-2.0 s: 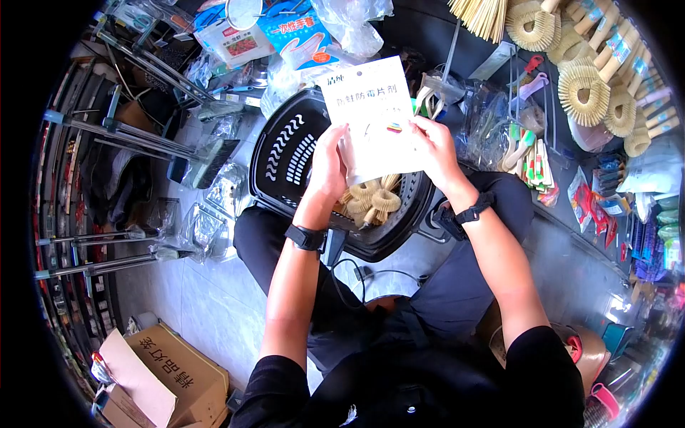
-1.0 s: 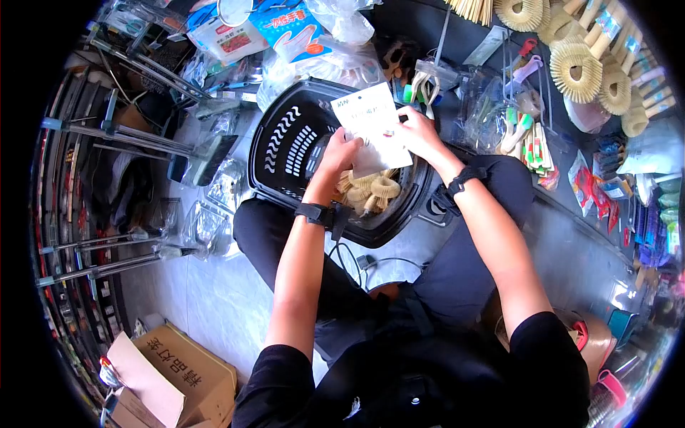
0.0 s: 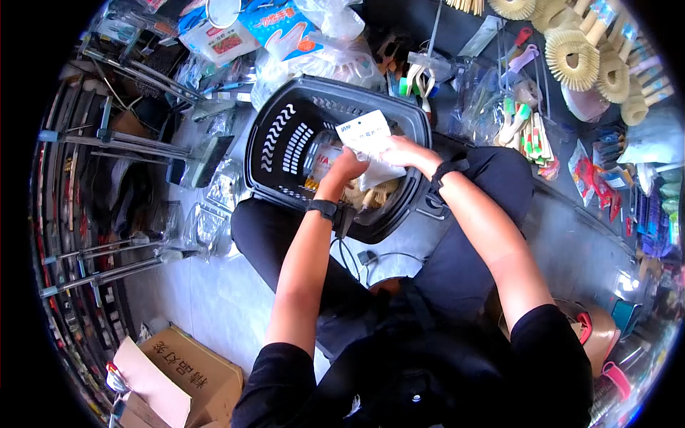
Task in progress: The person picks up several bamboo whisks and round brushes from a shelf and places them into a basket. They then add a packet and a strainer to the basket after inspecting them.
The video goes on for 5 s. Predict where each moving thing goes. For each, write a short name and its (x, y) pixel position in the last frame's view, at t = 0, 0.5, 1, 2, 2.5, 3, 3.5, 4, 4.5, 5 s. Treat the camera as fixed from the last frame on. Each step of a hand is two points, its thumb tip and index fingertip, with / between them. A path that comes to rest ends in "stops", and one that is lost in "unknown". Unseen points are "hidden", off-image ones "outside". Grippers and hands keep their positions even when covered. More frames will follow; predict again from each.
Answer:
white packet with printed text: (370, 148) (362, 150) (360, 151) stops
left hand: (364, 163)/(348, 148) (371, 160)/(369, 151) (386, 145)/(389, 135) unknown
right hand: (378, 155)/(374, 149) (378, 160)/(370, 151) (392, 138)/(385, 132) unknown

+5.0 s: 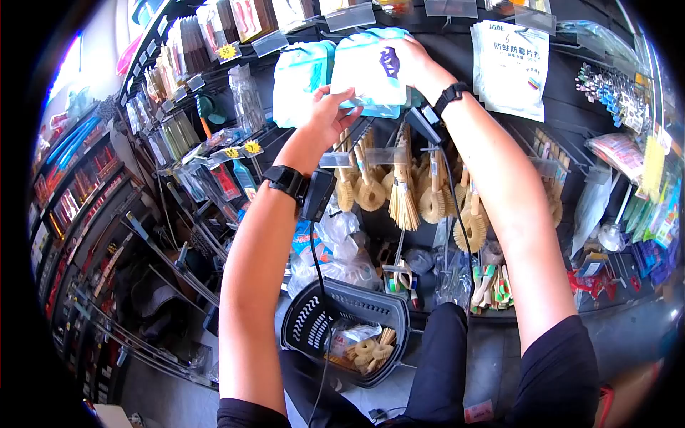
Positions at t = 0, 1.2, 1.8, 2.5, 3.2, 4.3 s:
light blue and white pouch: (370, 75) (356, 138) (350, 263) (361, 293) (354, 300) (354, 303)
left hand: (354, 90)/(334, 85) (325, 159)/(331, 151) (327, 281)/(337, 279) (344, 299)/(349, 297) (345, 305)/(347, 293) (338, 311)/(349, 300)
right hand: (380, 39)/(375, 37) (366, 110)/(358, 98) (361, 280)/(357, 276) (374, 281)/(374, 296) (358, 305)/(353, 295) (367, 303)/(362, 293)

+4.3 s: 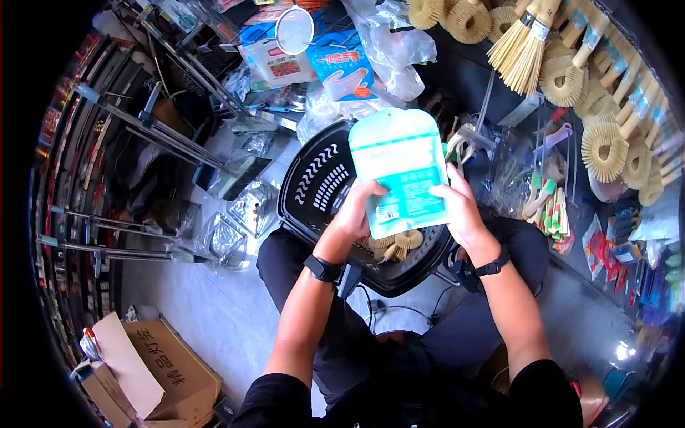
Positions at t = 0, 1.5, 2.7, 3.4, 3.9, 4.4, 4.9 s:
light blue and white pouch: (399, 171) (401, 178) (394, 219) (389, 205) stops
left hand: (383, 190)/(401, 171) (378, 180)/(382, 182) (385, 215)/(363, 194) (351, 121)/(355, 113) (289, 59)/(287, 47) (289, 53)/(295, 39) (273, 49)/(266, 50)
right hand: (434, 187)/(427, 164) (417, 188)/(419, 176) (404, 223)/(411, 205) (371, 109)/(368, 101) (304, 28)/(311, 26) (313, 14)/(311, 16) (300, 22)/(297, 24)

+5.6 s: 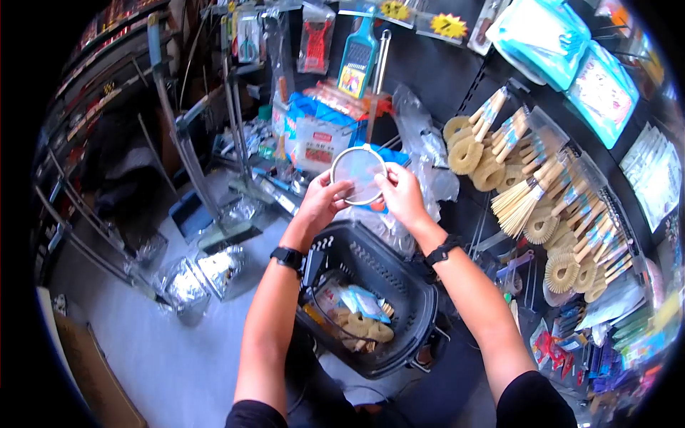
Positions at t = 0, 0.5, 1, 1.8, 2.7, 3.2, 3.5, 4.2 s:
metal mesh strainer: (359, 175) (398, 286) (403, 302) (387, 257) (371, 268) (358, 271) (361, 272) (365, 272)
left hand: (350, 182)/(350, 171) (391, 291)/(397, 282) (401, 302)/(401, 297) (366, 246)/(365, 238) (369, 256)/(374, 238) (348, 237)/(372, 239) (361, 256)/(371, 256) (363, 262)/(363, 255)
right hand: (377, 177)/(372, 173) (413, 291)/(411, 282) (463, 280)/(452, 276) (481, 276)/(473, 277) (429, 323)/(426, 328) (427, 311)/(428, 303) (432, 306)/(434, 296) (435, 302)/(436, 296)

